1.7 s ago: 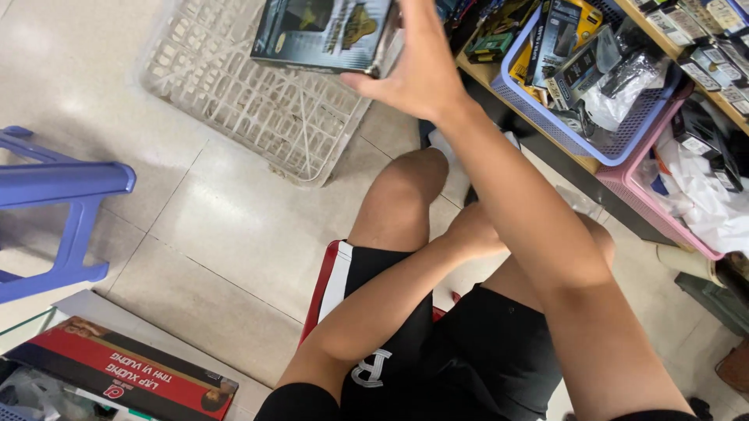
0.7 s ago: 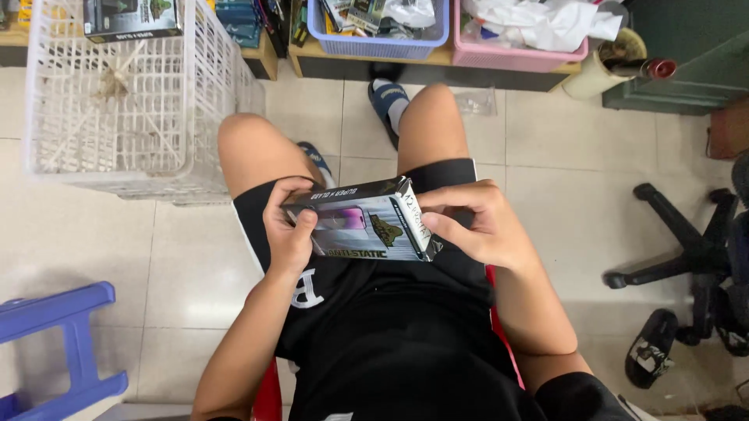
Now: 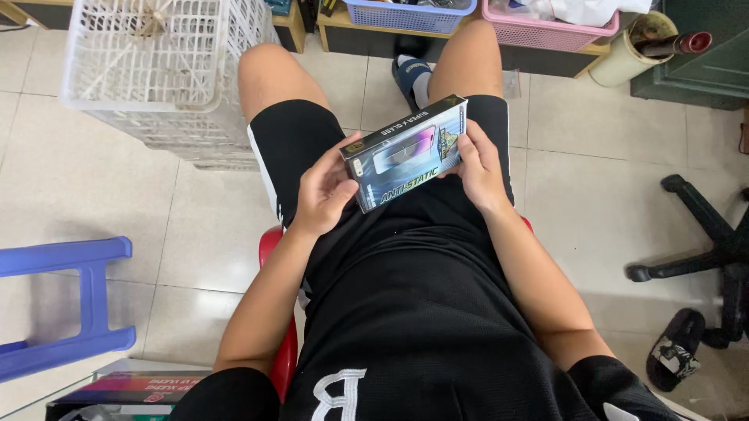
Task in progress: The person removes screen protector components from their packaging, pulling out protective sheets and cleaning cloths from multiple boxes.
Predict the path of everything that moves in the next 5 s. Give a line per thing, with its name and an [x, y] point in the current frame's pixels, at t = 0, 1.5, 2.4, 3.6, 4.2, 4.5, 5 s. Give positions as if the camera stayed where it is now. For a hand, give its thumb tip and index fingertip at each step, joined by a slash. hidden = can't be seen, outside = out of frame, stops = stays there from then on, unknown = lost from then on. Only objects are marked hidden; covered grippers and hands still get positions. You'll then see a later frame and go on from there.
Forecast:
screen protector box: [406, 152] [381, 189] [377, 194] [283, 177] [302, 182] [292, 190] [292, 190]
white paper sleeve: hidden hidden hidden [465, 175] [474, 177] [428, 229] [466, 248]
left hand: [353, 182]/[353, 139] [360, 187]/[345, 167] [358, 192]/[342, 170] [264, 207]/[260, 207] [251, 220]/[272, 203] [384, 252]/[396, 170] [443, 279]/[495, 220]
right hand: [461, 139]/[446, 125] [438, 221]/[471, 213] [454, 226]/[447, 216] [518, 156]/[513, 140] [528, 159]/[522, 145] [496, 170]/[492, 169] [523, 258]/[525, 246]

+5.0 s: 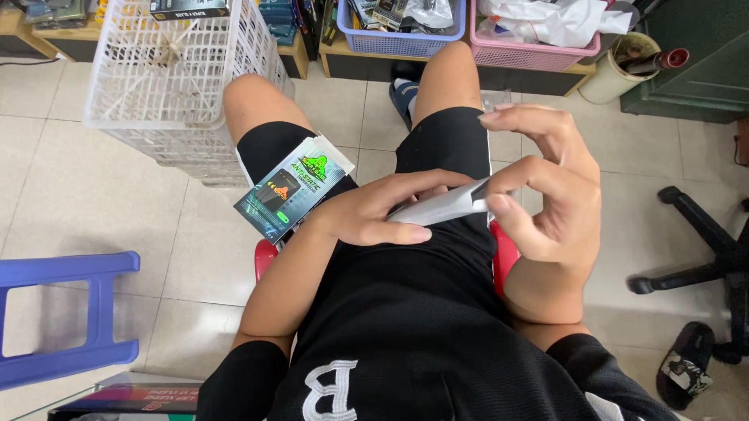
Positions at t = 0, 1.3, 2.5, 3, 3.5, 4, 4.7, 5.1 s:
white paper sleeve: [442, 205] [400, 164] [361, 119] [384, 122] [399, 136] [405, 164] [416, 174] [400, 170]
black glass screen protector: hidden [429, 184] [392, 130] [404, 148] [430, 171] [581, 144] [493, 123] [446, 142]
left hand: [423, 238]/[472, 186] [391, 185]/[453, 189] [358, 134]/[404, 137] [379, 144]/[424, 163] [384, 155]/[396, 149] [383, 163]/[385, 143] [404, 174]/[405, 162] [391, 166]/[395, 156]
right hand: [491, 204]/[491, 191] [455, 124]/[462, 99] [425, 205]/[378, 142] [446, 61]/[408, 52] [455, 151]/[460, 127] [699, 136]/[685, 130] [529, 128]/[575, 114] [475, 158]/[484, 131]

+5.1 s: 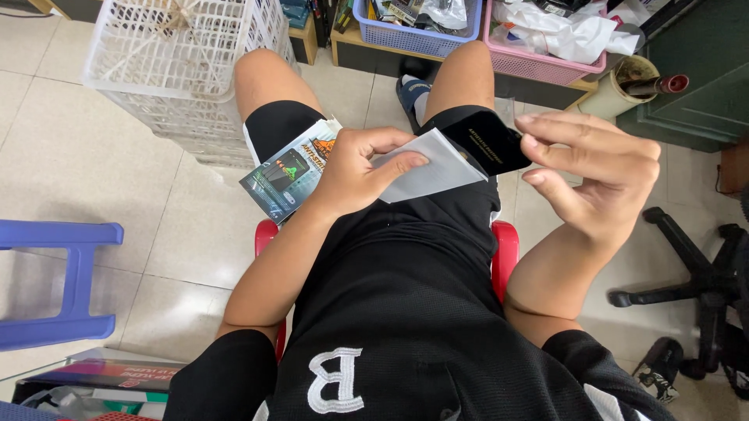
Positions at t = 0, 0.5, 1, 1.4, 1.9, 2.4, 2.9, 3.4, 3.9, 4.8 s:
screen protector box: [291, 171] [291, 171] [291, 171] [301, 167] [328, 143] [321, 146] [346, 157] [352, 163] [364, 168] [363, 169]
white paper sleeve: [427, 166] [413, 162] [428, 166] [455, 144] [427, 149] [433, 158] hidden hidden hidden hidden
left hand: [419, 162]/[423, 151] [413, 156]/[414, 148] [419, 169]/[421, 148] [345, 177]/[334, 120] [373, 170]/[333, 104] [371, 169]/[342, 97] [399, 187]/[360, 115] [394, 199]/[355, 130] [402, 209]/[381, 160] [401, 195]/[363, 131]
right hand: [518, 163]/[531, 136] [466, 183]/[465, 157] [452, 161]/[452, 126] [497, 126]/[506, 113] [498, 160]/[536, 155] [477, 160]/[509, 157] [407, 182]/[404, 133] [391, 197]/[375, 146] [393, 192]/[393, 156] [385, 202]/[377, 160]

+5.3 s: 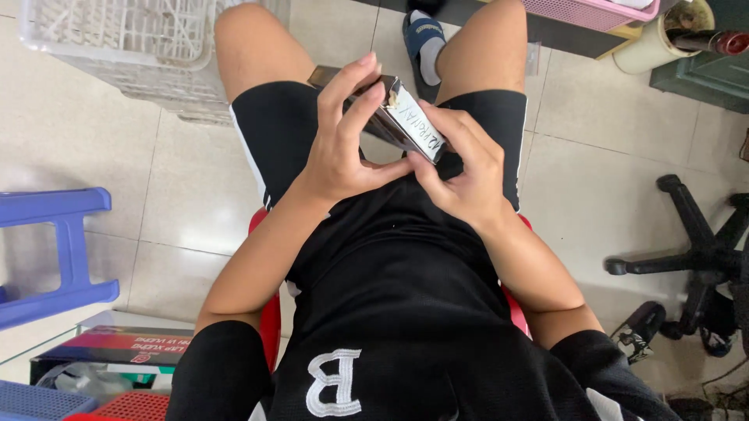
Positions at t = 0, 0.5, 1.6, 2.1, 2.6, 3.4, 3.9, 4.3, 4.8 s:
screen protector box: [386, 113] outside outside outside hidden hidden hidden hidden hidden
left hand: [423, 151]/[379, 88] [431, 56]/outside outside outside outside [408, 48]/[404, 32] outside outside outside
right hand: [412, 151]/[422, 103] [454, 13]/outside outside outside outside outside outside outside outside

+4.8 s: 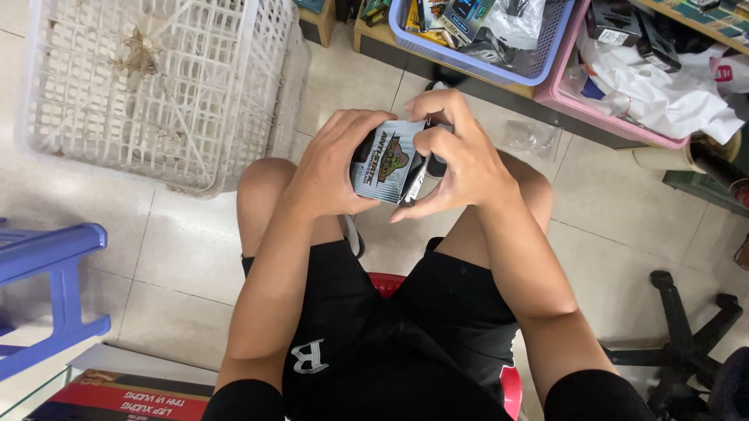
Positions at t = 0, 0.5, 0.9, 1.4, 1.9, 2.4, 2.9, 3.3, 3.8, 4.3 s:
screen protector box: [389, 161] [383, 157] [369, 131] [373, 131] [355, 117] [356, 144] [259, 90] [274, 112] [316, 135] [324, 138]
white paper sleeve: hidden hidden hidden hidden [466, 90] [488, 107] [442, 123] [412, 198] [414, 205] [416, 211]
left hand: [392, 187]/[389, 117] [385, 173]/[366, 104] [386, 139]/[364, 86] [379, 138]/[376, 88] [379, 142]/[342, 77] [378, 137]/[317, 85] [303, 119]/[214, 56] [316, 123]/[262, 74] [339, 135]/[324, 100] [342, 148]/[338, 110]
right hand: [391, 215]/[418, 145] [423, 225]/[448, 175] [422, 137]/[434, 125] [429, 135]/[428, 123] [527, 74]/[533, 74] [549, 64]/[531, 53] [503, 75]/[503, 77] [423, 122]/[422, 120] [388, 145]/[387, 135] [384, 152]/[387, 139]

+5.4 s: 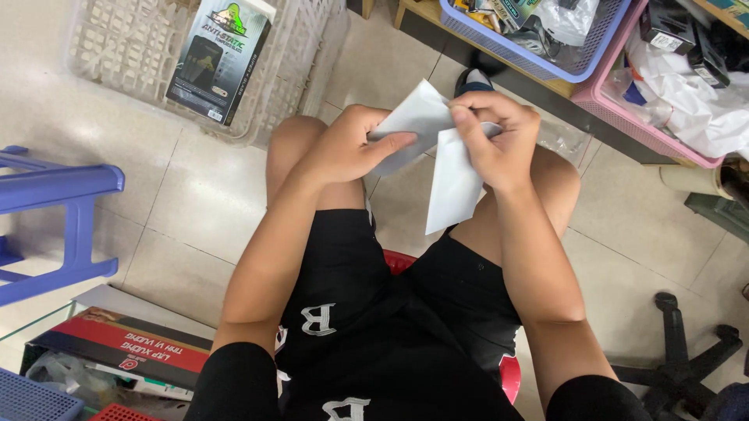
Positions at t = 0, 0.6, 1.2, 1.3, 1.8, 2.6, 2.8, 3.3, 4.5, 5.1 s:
white paper sleeve: [456, 178] [467, 185] [486, 188] [489, 195] [491, 190] [548, 182] [615, 194] [497, 201] [478, 205] [497, 194]
white paper sleeve: [410, 124] [414, 128] [420, 137] [420, 138] [420, 138] [406, 189] [403, 151] [405, 156] [378, 125] [410, 129]
black glass screen protector: hidden hidden hidden hidden hidden [489, 132] [568, 128] [423, 174] [410, 133] [429, 165]
left hand: [411, 140]/[413, 133] [410, 141]/[406, 133] [414, 152]/[414, 141] [415, 153]/[414, 142] [414, 152]/[413, 140] [420, 213]/[447, 198] [417, 168]/[447, 157] [395, 164]/[452, 151] [374, 116]/[420, 129] [395, 137]/[432, 132]
right hand: [457, 111]/[458, 110] [456, 126]/[452, 123] [463, 121]/[454, 126] [460, 122]/[454, 128] [456, 138]/[452, 132] [563, 101]/[561, 98] [668, 102]/[657, 102] [484, 124]/[480, 125] [439, 193]/[409, 124] [474, 136]/[483, 126]

